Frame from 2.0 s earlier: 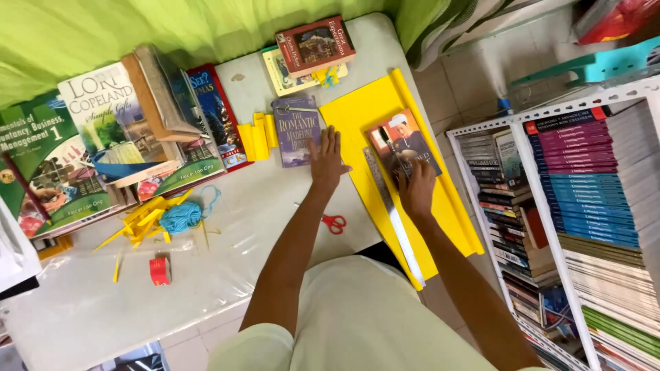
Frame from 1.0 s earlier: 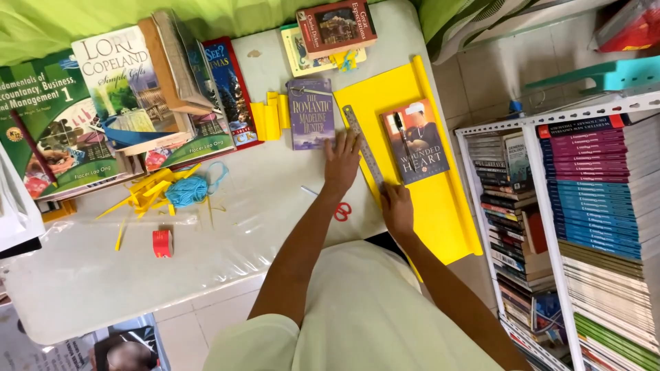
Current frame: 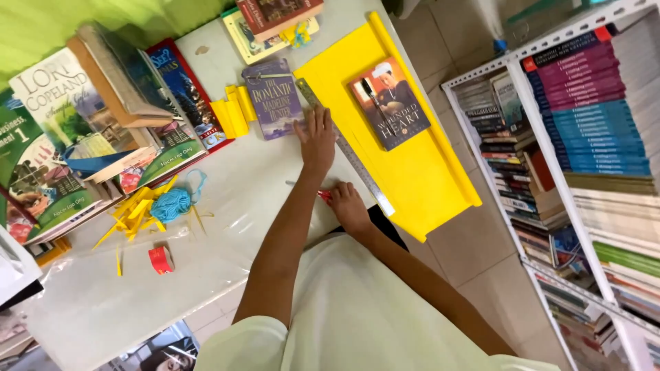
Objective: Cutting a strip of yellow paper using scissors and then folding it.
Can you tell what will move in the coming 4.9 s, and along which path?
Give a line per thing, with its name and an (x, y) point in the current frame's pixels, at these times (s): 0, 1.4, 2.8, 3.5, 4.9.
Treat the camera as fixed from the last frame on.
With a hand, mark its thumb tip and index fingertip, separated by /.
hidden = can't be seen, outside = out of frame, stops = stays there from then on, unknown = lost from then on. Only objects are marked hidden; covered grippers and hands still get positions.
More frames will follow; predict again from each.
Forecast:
yellow paper sheet: (392, 139) (403, 174) (400, 181) stops
metal ruler: (345, 147) (348, 179) stops
red-handled scissors: (323, 194) (444, 292) (437, 287) stops
left hand: (335, 135)/(325, 110) (407, 257)/(406, 255) (409, 257)/(411, 257) stops
right hand: (330, 202)/(333, 191) (446, 294)/(446, 308) (443, 287)/(444, 298) stops

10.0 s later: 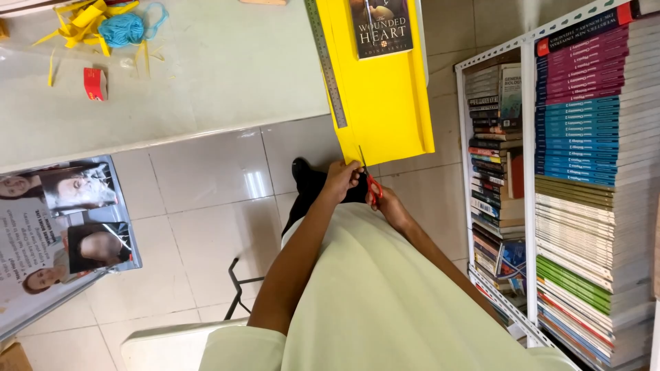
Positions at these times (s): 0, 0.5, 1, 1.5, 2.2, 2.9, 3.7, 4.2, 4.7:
left hand: (359, 163)/(359, 166) (359, 163)/(360, 166) (358, 153)/(358, 158) (358, 154)/(359, 158) (357, 150)/(358, 156) (355, 151)/(356, 157) (356, 152)/(356, 157) (350, 142)/(350, 150) (352, 144)/(353, 150)

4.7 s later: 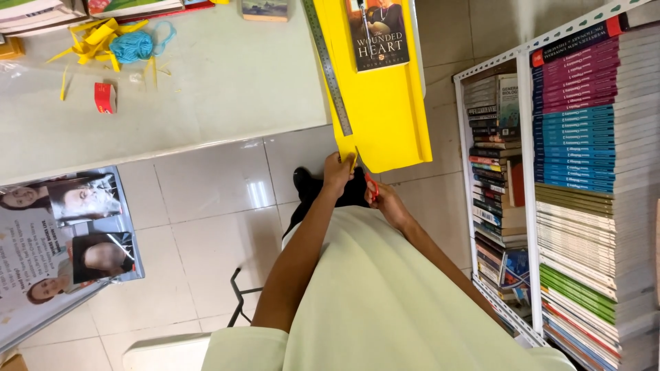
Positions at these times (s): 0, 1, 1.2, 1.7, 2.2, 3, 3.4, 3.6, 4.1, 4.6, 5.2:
metal ruler: (325, 60) (325, 60) (325, 60) (326, 48) (318, 38) (374, 34) (366, 46) stops
red-handled scissors: (368, 177) (368, 174) (367, 172) (368, 172) (371, 174) (367, 171) (366, 171) (365, 173) (367, 170) (366, 168) (363, 165)
left hand: (353, 153)/(354, 159) (354, 154)/(355, 159) (353, 154)/(354, 159) (357, 109)/(324, 93) (329, 90)/(323, 88) (371, 63)/(364, 54) (340, 120)/(320, 101) (347, 141)/(340, 147) (348, 138)/(344, 151) stops
right hand: (370, 180)/(371, 196) (370, 175)/(371, 189) (368, 175)/(371, 189) (369, 174)/(373, 190) (371, 173)/(372, 187) (367, 173)/(369, 188) (367, 172)/(367, 186) (365, 174)/(367, 189) (368, 171)/(371, 186) (367, 168)/(371, 185) (365, 165)/(367, 181)

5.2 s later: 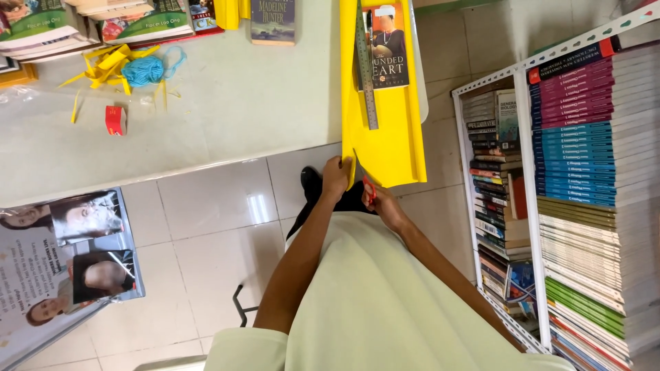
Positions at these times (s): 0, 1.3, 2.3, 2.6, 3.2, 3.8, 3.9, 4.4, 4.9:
red-handled scissors: (366, 182) (367, 174) (366, 170) (366, 170) (367, 167) (366, 165) (366, 164) (365, 163) (364, 159)
left hand: (351, 157)/(348, 168) (348, 141)/(344, 147) (348, 138)/(346, 146) (348, 139)/(345, 146) (349, 139)/(348, 145) stops
right hand: (368, 183)/(370, 198) (367, 175)/(368, 189) (370, 174)/(364, 182) (369, 175)/(363, 181) (371, 172)/(366, 180) (369, 170)/(362, 176) (370, 167)/(361, 176) (369, 166)/(361, 172) (369, 161)/(360, 168)

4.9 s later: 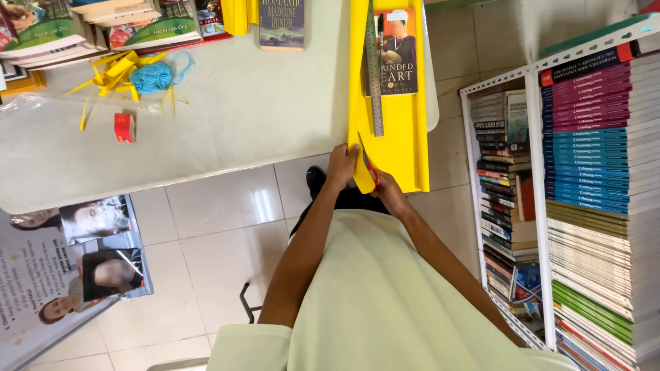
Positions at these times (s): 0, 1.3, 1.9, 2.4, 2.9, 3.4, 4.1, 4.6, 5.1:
red-handled scissors: (370, 167) (369, 156) (369, 154) (368, 149) (368, 146) stops
left hand: (357, 145)/(357, 153) (351, 124)/(349, 132) (352, 125)/(351, 133) (352, 126)/(350, 134) (353, 125)/(350, 135) (353, 125)/(352, 134) (348, 109)/(347, 119) (350, 110)/(348, 118) (353, 113)/(348, 117)
right hand: (375, 169)/(366, 177) (368, 157)/(363, 167) (371, 154)/(361, 159) (370, 151)/(370, 164) (368, 146)/(368, 159) (367, 144)/(370, 160) (373, 149)/(362, 148) (368, 143)/(360, 147) (372, 144)/(362, 154)

